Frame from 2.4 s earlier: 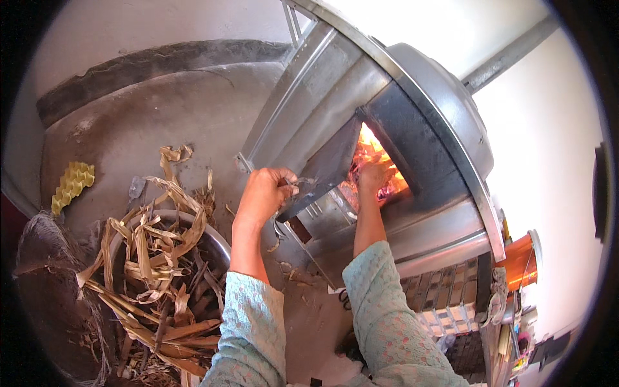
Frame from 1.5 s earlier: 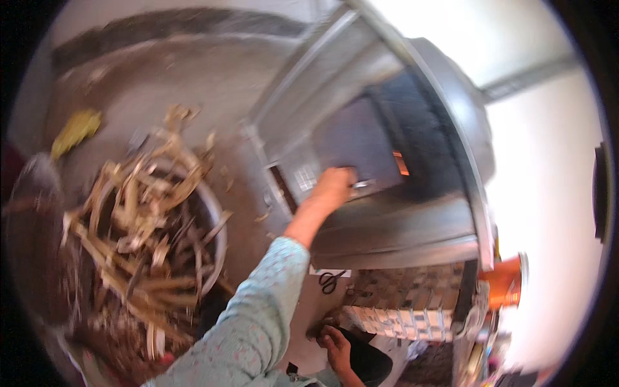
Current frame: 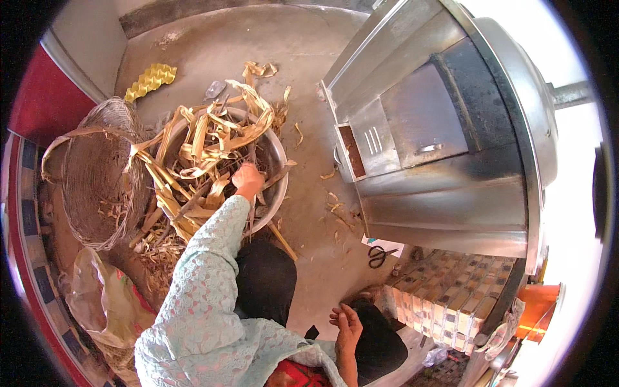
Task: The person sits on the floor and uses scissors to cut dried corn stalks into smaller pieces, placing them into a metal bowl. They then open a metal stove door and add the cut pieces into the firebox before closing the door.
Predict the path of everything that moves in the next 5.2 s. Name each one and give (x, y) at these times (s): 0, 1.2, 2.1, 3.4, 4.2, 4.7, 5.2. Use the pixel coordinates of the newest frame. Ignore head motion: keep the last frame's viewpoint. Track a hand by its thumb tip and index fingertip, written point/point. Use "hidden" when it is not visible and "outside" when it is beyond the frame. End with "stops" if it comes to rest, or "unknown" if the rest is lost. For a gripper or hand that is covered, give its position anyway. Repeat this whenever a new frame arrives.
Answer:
metal stove door: (424, 116) (424, 116) (420, 114) (421, 115) (456, 127) stops
curved wooden stick: (251, 181) (377, 201) (411, 221) hidden hidden hidden hidden
left hand: (260, 176)/(251, 171) (357, 218)/(362, 190) (407, 154)/(405, 147) (394, 153)/(394, 148) (360, 242)/(373, 229) (279, 285)/(284, 272) (280, 287)/(291, 276)
right hand: (343, 312)/(342, 306) (343, 244)/(350, 229) (383, 255)/(385, 248) (395, 290)/(406, 276) (392, 356)/(401, 355) (472, 349)/(476, 347) (482, 352)/(481, 342)

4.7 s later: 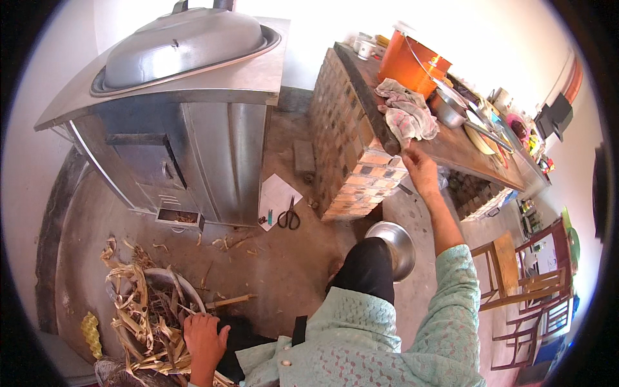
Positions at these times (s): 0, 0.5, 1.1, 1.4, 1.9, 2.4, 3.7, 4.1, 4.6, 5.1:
left hand: (228, 330)/(217, 322) (225, 331)/(217, 319) (211, 118)/(231, 79) (199, 104)/(222, 74) (199, 100)/(218, 75) (204, 104)/(223, 77) (215, 114)/(220, 108) (230, 120)/(228, 112) (271, 134)/(261, 97) (272, 120)/(260, 85)
right hand: (403, 158)/(407, 151) (423, 140)/(412, 139) (415, 141)/(415, 140) (414, 142)/(414, 141) (415, 142)/(412, 138) (426, 149)/(421, 143) (421, 166)/(414, 164) (412, 175)/(408, 177) (400, 178)/(397, 189) (391, 170)/(393, 182)

